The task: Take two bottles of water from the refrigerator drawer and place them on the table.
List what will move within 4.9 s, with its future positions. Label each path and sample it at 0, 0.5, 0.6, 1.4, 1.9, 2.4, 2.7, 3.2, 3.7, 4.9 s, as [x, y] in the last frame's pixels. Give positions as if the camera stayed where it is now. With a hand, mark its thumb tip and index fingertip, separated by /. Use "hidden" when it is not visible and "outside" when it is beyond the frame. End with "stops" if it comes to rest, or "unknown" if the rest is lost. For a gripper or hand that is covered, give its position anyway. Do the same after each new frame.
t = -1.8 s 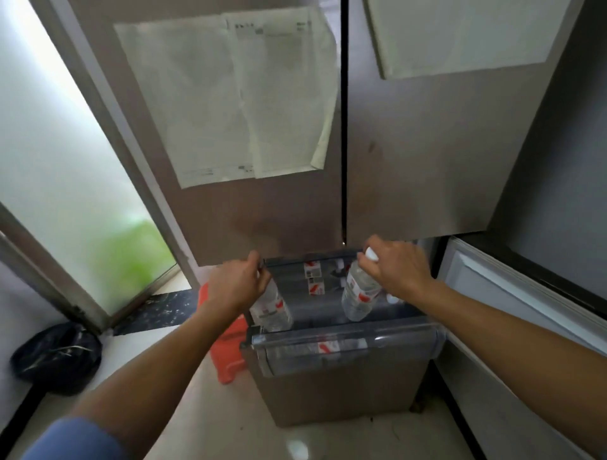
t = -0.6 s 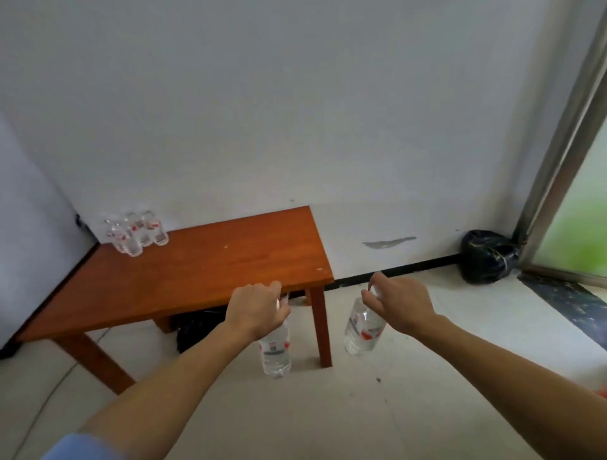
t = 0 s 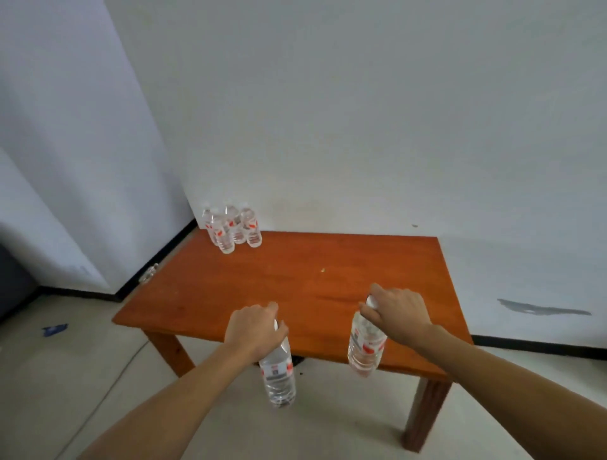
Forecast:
clear water bottle with red label: [277, 368] [239, 270] [233, 261] [225, 222] [219, 212] hidden hidden hidden hidden hidden
clear water bottle with red label: [367, 340] [299, 257] [291, 251] [258, 229] [261, 230] [261, 230] hidden hidden hidden hidden
left hand: [285, 317]/[273, 322] [245, 240]/[238, 243] [241, 236]/[234, 238] [234, 213]/[232, 209] [250, 203]/[248, 204] [354, 267]/[351, 265] [497, 364]/[493, 354] outside unknown
right hand: [357, 299]/[375, 301] [288, 226]/[299, 226] [279, 221]/[290, 221] [250, 209]/[258, 208] [273, 209]/[281, 207] [387, 279]/[401, 279] [575, 443]/outside unknown

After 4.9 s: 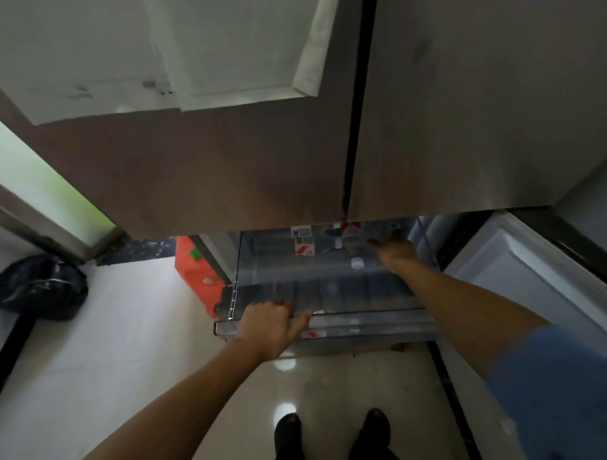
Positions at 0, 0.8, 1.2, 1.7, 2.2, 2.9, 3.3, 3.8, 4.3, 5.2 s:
clear water bottle with red label: [391, 235] [397, 255] [370, 298] [337, 306] [331, 339] [319, 379] [253, 418] outside hidden hidden
clear water bottle with red label: [353, 243] [353, 243] [353, 243] [353, 243] [353, 243] [393, 282] [383, 298] outside hidden hidden
left hand: [311, 313]/[289, 320] [311, 307]/[296, 315] [306, 257]/[313, 278] [275, 254]/[276, 269] [281, 277]/[282, 287] [303, 310]/[283, 317] [244, 346]/[225, 333] outside unknown
right hand: [366, 237]/[386, 235] [394, 251]/[398, 263] [411, 306]/[407, 311] [383, 254]/[384, 262] [356, 263]/[356, 263] [410, 251]/[425, 250] [357, 251]/[383, 237] outside unknown

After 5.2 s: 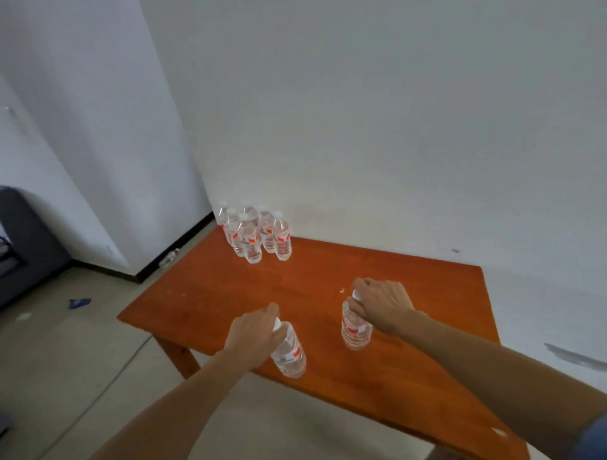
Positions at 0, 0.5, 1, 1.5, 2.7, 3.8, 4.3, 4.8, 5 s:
clear water bottle with red label: [287, 350] [263, 271] [265, 242] stops
clear water bottle with red label: [357, 322] [314, 257] [297, 241] stops
left hand: [288, 319]/[277, 318] [268, 245]/[263, 244] [268, 222]/[266, 219] [280, 210]/[279, 210] unknown
right hand: [346, 293]/[357, 289] [304, 229]/[313, 228] [287, 217]/[295, 216] [305, 221]/[314, 215] unknown

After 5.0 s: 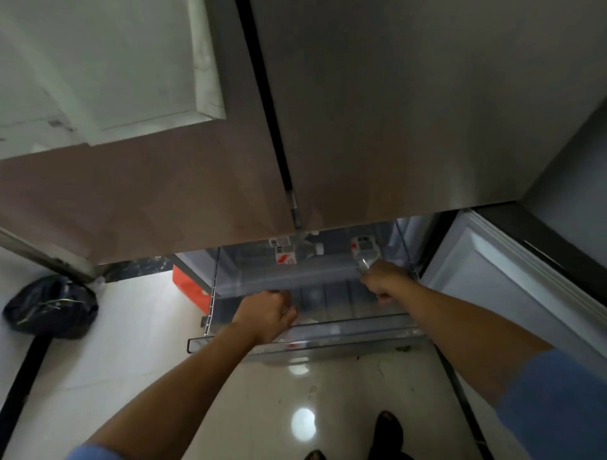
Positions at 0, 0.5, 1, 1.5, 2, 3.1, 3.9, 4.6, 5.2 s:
clear water bottle with red label: [283, 241] [283, 241] [282, 237] [260, 259] [255, 317] hidden hidden hidden hidden
clear water bottle with red label: [366, 252] [369, 266] [372, 267] [367, 270] [348, 293] outside hidden hidden hidden
left hand: [296, 306]/[286, 310] [307, 275]/[310, 258] [320, 238]/[319, 229] [275, 283]/[283, 261] [255, 293]/[244, 280] unknown
right hand: [362, 276]/[372, 286] [394, 287]/[405, 283] [391, 286]/[405, 283] [380, 273]/[390, 264] [349, 278]/[363, 267] outside unknown

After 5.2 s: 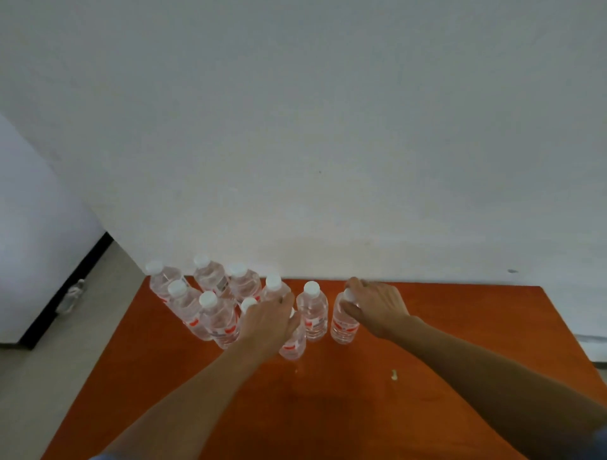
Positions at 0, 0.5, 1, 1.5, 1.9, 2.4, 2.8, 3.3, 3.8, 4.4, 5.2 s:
left hand: [300, 305]/[291, 291] [324, 292]/[315, 285] outside unknown
right hand: [340, 296]/[347, 282] [368, 307]/[376, 283] outside unknown

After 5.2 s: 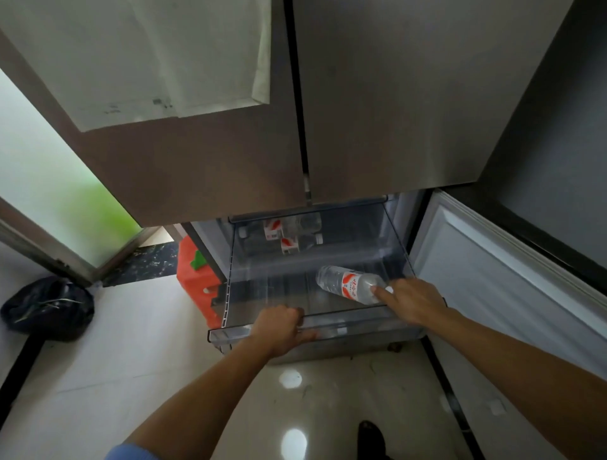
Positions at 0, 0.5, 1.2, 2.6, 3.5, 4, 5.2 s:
clear water bottle with red label: [291, 245] [291, 245] [282, 251] [154, 424] hidden hidden hidden
clear water bottle with red label: [352, 285] [356, 268] [359, 269] [271, 354] hidden hidden hidden
left hand: [319, 331]/[297, 324] [299, 274]/[291, 272] [317, 253]/[318, 248] [118, 411]/[85, 411] unknown
right hand: [375, 287]/[390, 296] [380, 257]/[387, 262] [384, 261]/[392, 266] [250, 322]/[271, 304] unknown

